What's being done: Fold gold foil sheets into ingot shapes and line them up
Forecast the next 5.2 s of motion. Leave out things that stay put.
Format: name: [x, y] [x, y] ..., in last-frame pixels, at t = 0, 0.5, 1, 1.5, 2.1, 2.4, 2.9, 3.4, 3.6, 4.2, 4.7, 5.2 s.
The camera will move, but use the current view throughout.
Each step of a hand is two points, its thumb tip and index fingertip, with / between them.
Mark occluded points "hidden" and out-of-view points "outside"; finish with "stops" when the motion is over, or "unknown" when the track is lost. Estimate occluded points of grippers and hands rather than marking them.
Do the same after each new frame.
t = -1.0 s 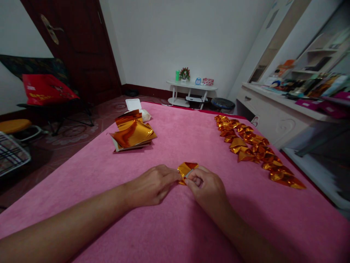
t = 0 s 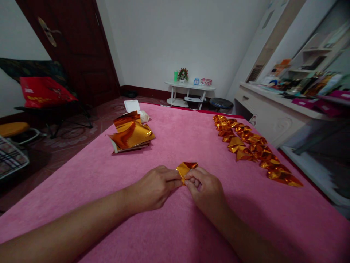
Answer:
gold foil sheet: [185, 170] [186, 171] [186, 171] [188, 173] [190, 175] [192, 179] [191, 179] [191, 178] [191, 177] [190, 170] [188, 171] [193, 168]
left hand: [178, 189]/[187, 186] [176, 188]/[191, 182] [178, 188]/[190, 183] [180, 189]/[186, 188] [180, 191]/[189, 186] [184, 185]/[186, 187] [185, 183]/[185, 185] [185, 186]/[188, 185] [185, 186]/[191, 182] [182, 169]/[180, 174] [181, 172]/[179, 167] [192, 168]/[192, 164]
right hand: [189, 181]/[186, 182] [191, 181]/[187, 183] [191, 181]/[187, 183] [200, 178]/[191, 176] [212, 188]/[202, 191] [204, 176]/[197, 180] [202, 176]/[199, 180] [203, 182]/[201, 185] [203, 179]/[198, 182] [199, 171]/[200, 175] [198, 172]/[200, 171] [200, 168]/[202, 172]

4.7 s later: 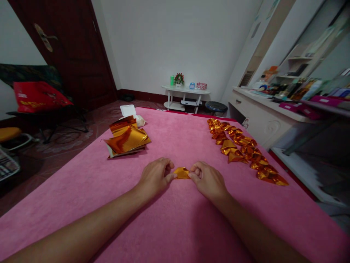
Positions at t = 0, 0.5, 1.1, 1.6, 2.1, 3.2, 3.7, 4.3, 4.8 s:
gold foil sheet: [182, 173] [186, 170] [189, 176] [183, 174] [185, 179] [191, 166] [190, 171] [191, 166] [189, 169]
left hand: [175, 174]/[173, 169] [185, 170]/[186, 166] [193, 173]/[188, 173] [192, 173]/[191, 171] [192, 172]/[188, 176] [181, 162]/[183, 163] [186, 167]/[187, 169] [186, 166]/[188, 160] [186, 171]/[190, 165]
right hand: [192, 174]/[193, 173] [193, 171]/[194, 174] [196, 174]/[190, 175] [197, 174]/[193, 182] [196, 174]/[197, 187] [203, 168]/[203, 160] [197, 171]/[196, 177] [202, 167]/[197, 174] [195, 171]/[192, 163]

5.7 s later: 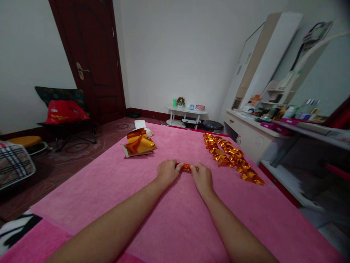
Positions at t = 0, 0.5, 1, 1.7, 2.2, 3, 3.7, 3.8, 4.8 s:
gold foil sheet: [186, 168] [185, 164] [184, 166] [187, 166] [185, 166] [186, 166] [205, 164] [214, 164] [234, 175]
left hand: [183, 163]/[178, 167] [180, 158]/[178, 163] [181, 159]/[178, 167] [183, 159]/[180, 168] [182, 158]/[179, 166] [181, 157]/[180, 168] [177, 154]/[179, 169] [177, 154]/[179, 169] [166, 156]/[161, 164]
right hand: [193, 166]/[191, 170] [192, 164]/[191, 169] [193, 164]/[193, 169] [194, 164]/[194, 169] [194, 164]/[193, 170] [194, 164]/[193, 171] [213, 162]/[213, 167] [221, 163]/[220, 166] [182, 175]/[178, 175]

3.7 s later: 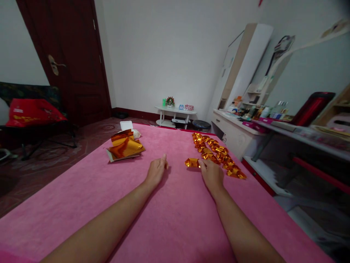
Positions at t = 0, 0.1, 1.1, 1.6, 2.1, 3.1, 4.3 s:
gold foil sheet: [194, 163] [202, 163] [220, 171] stops
gold foil sheet: [126, 149] [126, 149] [126, 149] [127, 148] [129, 148] [127, 151] [158, 134]
left hand: [165, 155]/[168, 170] [166, 155]/[168, 170] [154, 158]/[149, 166] [109, 151]/[110, 152] [120, 158]/[118, 156] [117, 158]/[109, 165] [145, 137]/[146, 142]
right hand: [201, 161]/[201, 165] [208, 161]/[208, 164] [171, 177]/[166, 176] [169, 175]/[165, 177] [169, 175]/[165, 177] [170, 175]/[165, 177] [169, 173]/[165, 171]

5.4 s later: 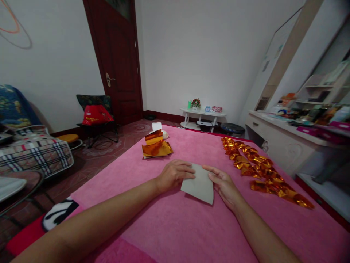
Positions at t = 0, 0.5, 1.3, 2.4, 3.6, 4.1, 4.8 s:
gold foil sheet: [199, 183] [197, 183] [195, 174] [198, 169] [198, 167] [199, 168] [201, 168]
left hand: [189, 178]/[196, 178] [188, 183]/[198, 183] [191, 175]/[187, 167] [195, 165]/[192, 153] [191, 159]/[191, 161] [192, 159]/[192, 163] [191, 159]/[191, 159]
right hand: [207, 173]/[204, 167] [209, 184]/[199, 177] [202, 176]/[207, 178] [206, 167]/[204, 169] [209, 165]/[212, 163] [212, 163]/[212, 164] [214, 163]/[217, 163]

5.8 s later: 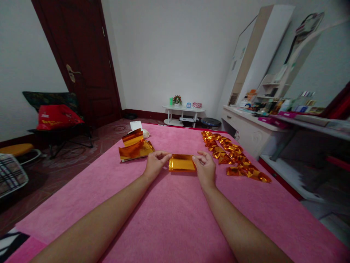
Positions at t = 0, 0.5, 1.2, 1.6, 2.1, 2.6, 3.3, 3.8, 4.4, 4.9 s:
gold foil sheet: [183, 163] [181, 162] [181, 162] [182, 162] [182, 163] [181, 169] [183, 172] [178, 167] [188, 173] [181, 173]
left hand: [172, 155]/[172, 156] [171, 154]/[170, 155] [171, 154]/[170, 154] [172, 155]/[171, 156] [172, 156]/[172, 157] [171, 162]/[173, 161] [178, 170]/[179, 170] [180, 176]/[179, 168] [177, 177]/[178, 174] [172, 182]/[181, 169]
right hand: [194, 156]/[198, 153] [192, 157]/[194, 157] [192, 156]/[193, 157] [194, 156]/[194, 158] [195, 156]/[195, 160] [192, 162]/[194, 160] [193, 168]/[187, 168] [173, 165]/[175, 152] [169, 171]/[174, 158] [186, 168]/[193, 154]

